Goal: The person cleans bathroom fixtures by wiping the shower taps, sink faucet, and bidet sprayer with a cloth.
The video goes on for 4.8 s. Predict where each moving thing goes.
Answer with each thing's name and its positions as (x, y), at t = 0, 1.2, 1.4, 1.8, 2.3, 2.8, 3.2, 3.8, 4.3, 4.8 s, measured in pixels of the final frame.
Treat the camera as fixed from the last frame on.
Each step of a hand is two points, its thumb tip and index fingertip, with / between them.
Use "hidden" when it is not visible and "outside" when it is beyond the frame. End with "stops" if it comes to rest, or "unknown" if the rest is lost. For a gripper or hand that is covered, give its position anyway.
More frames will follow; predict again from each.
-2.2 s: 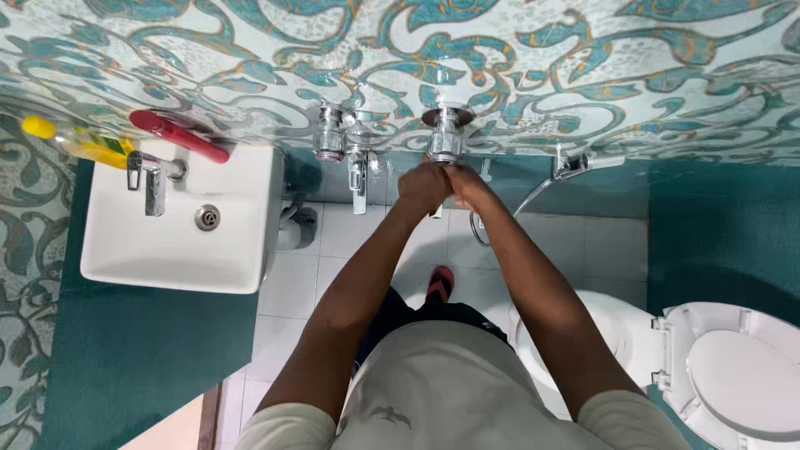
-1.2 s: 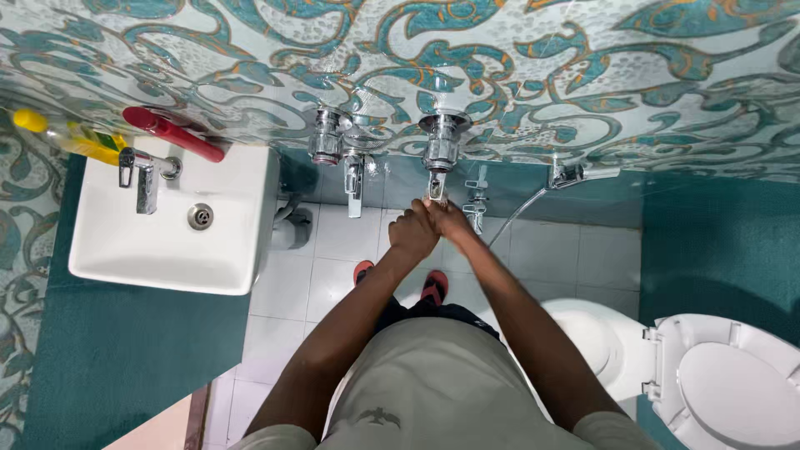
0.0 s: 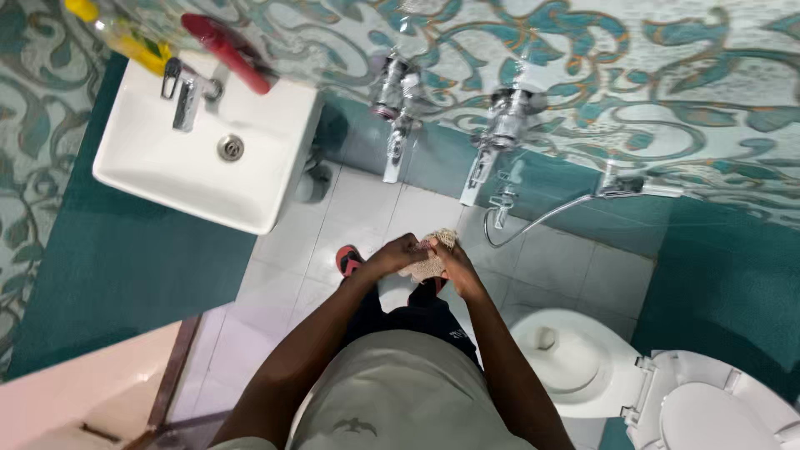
beige woven cloth with red stripe: (431, 256) (179, 184) (156, 160) (151, 53) (176, 88) (160, 55) (189, 124) (220, 110) (240, 126) (242, 120)
left hand: (430, 259)/(412, 252) (134, 187)/(130, 162) (127, 153)/(127, 132) (135, 52)/(136, 30) (181, 95)/(177, 79) (160, 68)/(149, 42) (189, 138)/(188, 120) (200, 105)/(212, 97) (225, 103)/(230, 98) (225, 94)/(229, 94)
right hand: (435, 241)/(436, 240) (207, 183)/(234, 137) (176, 182)/(181, 125) (147, 64)/(157, 55) (180, 91)/(170, 68) (171, 69)/(165, 40) (195, 136)/(188, 111) (233, 107)/(245, 95) (241, 102)/(245, 103) (243, 100)/(247, 109)

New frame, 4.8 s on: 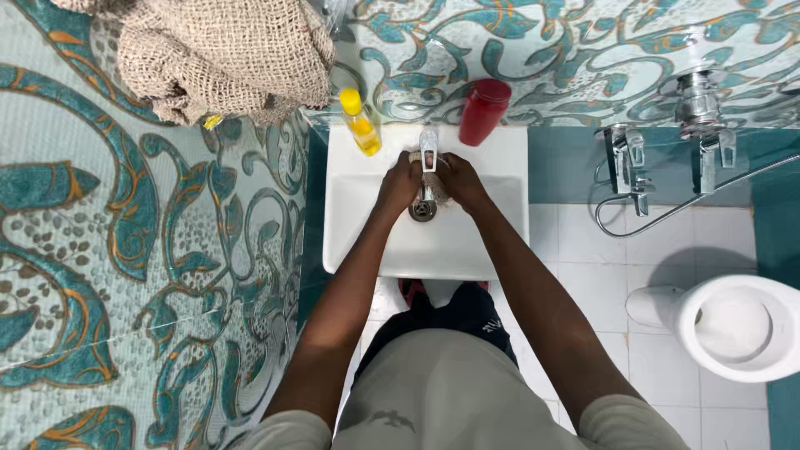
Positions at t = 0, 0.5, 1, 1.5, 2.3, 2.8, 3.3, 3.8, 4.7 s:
beige woven cloth with red stripe: (434, 183) (445, 166) (433, 116) (436, 165) (422, 172) (422, 176) (441, 163) (440, 126) (434, 156)
left hand: (417, 163)/(410, 162) (434, 173)/(426, 149) (434, 109)/(432, 117) (428, 170)/(426, 145) (415, 181)/(412, 160) (412, 174)/(412, 163) (424, 176)/(417, 148) (437, 127)/(426, 132) (426, 173)/(424, 144)
right hand: (437, 163)/(434, 171) (455, 169)/(462, 157) (440, 115)/(427, 126) (447, 183)/(448, 163) (445, 168)/(439, 134) (431, 170)/(429, 160) (459, 172)/(459, 157) (444, 133)/(436, 121) (450, 179)/(449, 160)

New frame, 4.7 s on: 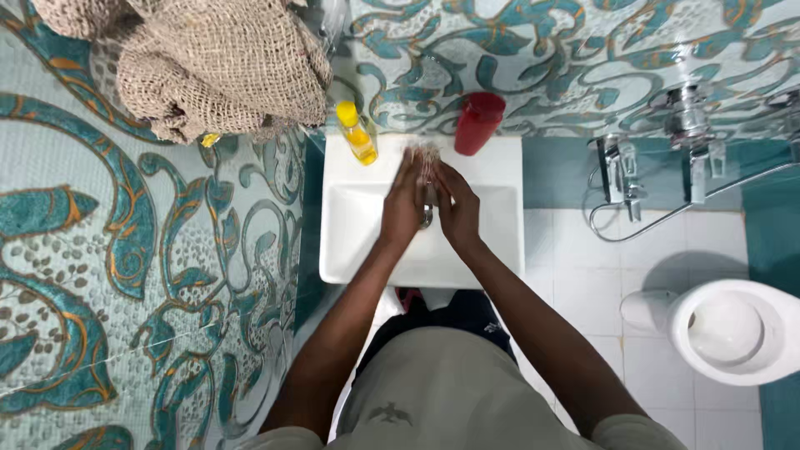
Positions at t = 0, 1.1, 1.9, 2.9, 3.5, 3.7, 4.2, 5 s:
beige woven cloth with red stripe: (426, 166) (428, 178) (430, 190) (429, 145) (428, 164) (426, 154) (423, 153) (419, 180)
left hand: (418, 183)/(416, 154) (420, 190)/(414, 165) (421, 188)/(414, 181) (427, 170)/(424, 137) (420, 206)/(417, 170) (421, 182)/(418, 148) (414, 179)/(417, 147) (410, 194)/(416, 172)
right hand: (442, 189)/(441, 169) (442, 175)/(449, 152) (435, 176)/(435, 176) (440, 163)/(439, 139) (433, 200)/(432, 162) (434, 181)/(435, 145) (424, 177)/(428, 140) (415, 200)/(424, 159)

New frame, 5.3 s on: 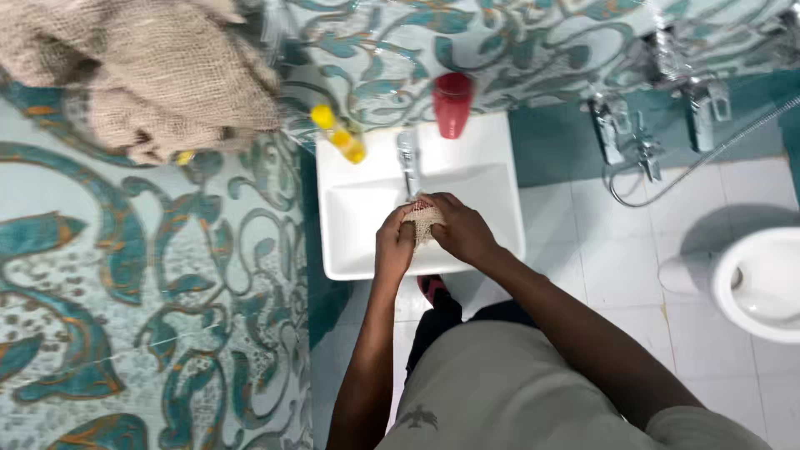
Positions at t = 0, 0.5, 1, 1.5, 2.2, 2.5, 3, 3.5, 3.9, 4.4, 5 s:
beige woven cloth with red stripe: (422, 221) (536, 260) (691, 290) (690, 293) (711, 264) (713, 246) (647, 153) (653, 114) (628, 115) (628, 127) (631, 135)
left hand: (406, 223)/(413, 203) (530, 248)/(526, 237) (687, 310)/(670, 271) (667, 268)/(670, 266) (696, 261)/(688, 254) (685, 241)/(693, 226) (642, 166)/(649, 142) (629, 117)/(656, 105) (585, 125)/(601, 114) (606, 145)/(625, 132) (615, 143)/(630, 129)
right hand: (437, 230)/(425, 196) (541, 282)/(562, 226) (715, 294)/(697, 285) (779, 300)/(726, 282) (745, 275)/(739, 251) (776, 241)/(725, 226) (654, 160)/(661, 141) (656, 125)/(663, 106) (606, 131)/(611, 108) (629, 148)/(634, 129) (637, 148)/(634, 136)

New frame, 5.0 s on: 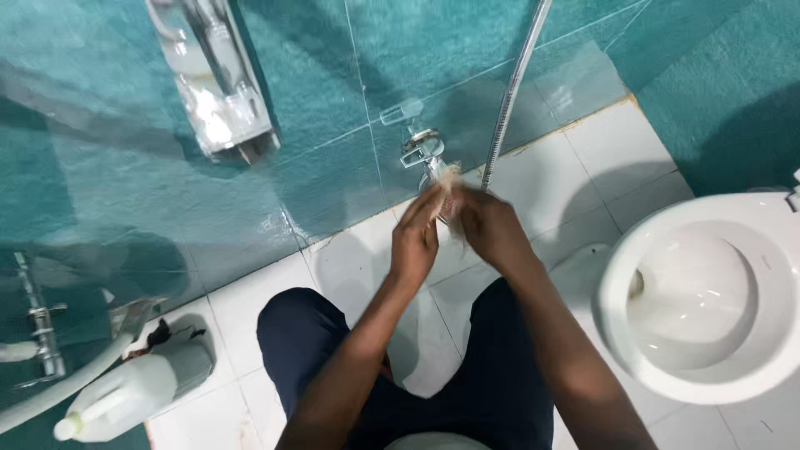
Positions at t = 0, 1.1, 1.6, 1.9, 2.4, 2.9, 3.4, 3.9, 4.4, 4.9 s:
beige woven cloth with red stripe: (449, 196) (500, 332) (382, 265) (370, 245) (412, 279) (511, 357) (734, 260) (794, 163) (668, 272) (732, 176)
chrome bidet sprayer with hose: (637, 66) (637, 66) (637, 66) (637, 66) (637, 66) (637, 66) (637, 66) (733, 35) (597, 76) (677, 107)
left hand: (430, 216)/(441, 188) (463, 356)/(471, 319) (349, 281)/(360, 226) (344, 303)/(357, 245) (385, 310)/(391, 253) (495, 353)/(490, 319) (688, 101)/(589, 42) outside/(738, 52) (616, 90)/(607, 120) (719, 134)/(682, 156)
right hand: (467, 214)/(456, 195) (526, 305)/(489, 298) (375, 253)/(382, 200) (384, 270)/(390, 222) (413, 246)/(411, 222) (516, 327)/(512, 274) outside/(716, 195) outside/(789, 95) (681, 279)/(641, 264) (695, 210)/(711, 119)

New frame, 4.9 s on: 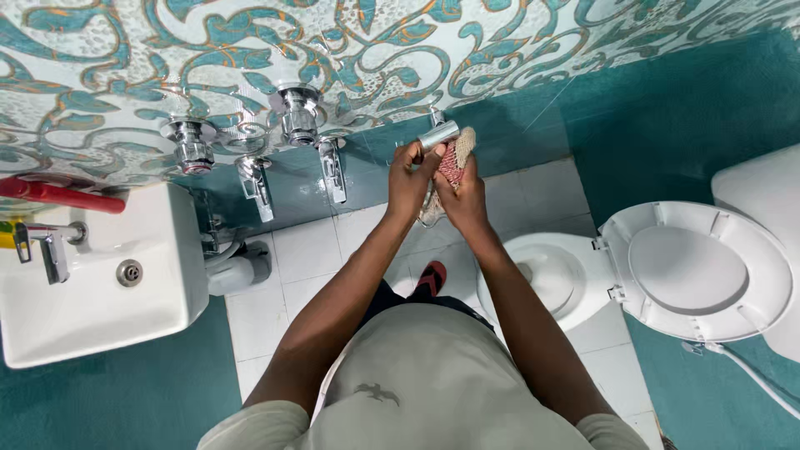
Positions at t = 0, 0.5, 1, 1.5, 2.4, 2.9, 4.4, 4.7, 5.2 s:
beige woven cloth with red stripe: (452, 166) (462, 171) (443, 211) (466, 192) (508, 164) (483, 158) (501, 188) (475, 147) (504, 150)
chrome bidet sprayer with hose: (438, 138) (459, 141) (438, 111) (438, 117) (461, 124) (474, 182) (486, 182) (467, 182) (501, 184)
left hand: (439, 150)/(435, 155) (456, 155)/(450, 146) (432, 123)/(435, 114) (455, 163)/(463, 158) (454, 161)/(455, 168) (475, 198)/(466, 184) (465, 210)/(462, 185) (462, 183)/(469, 205) (474, 210)/(477, 220)
right hand: (435, 175)/(454, 144) (478, 157)/(448, 153) (472, 194)/(443, 214) (465, 180)/(452, 188) (513, 179)/(507, 161) (484, 143)/(486, 143) (499, 143)/(481, 167) (481, 164)/(495, 144) (530, 126)/(502, 128)

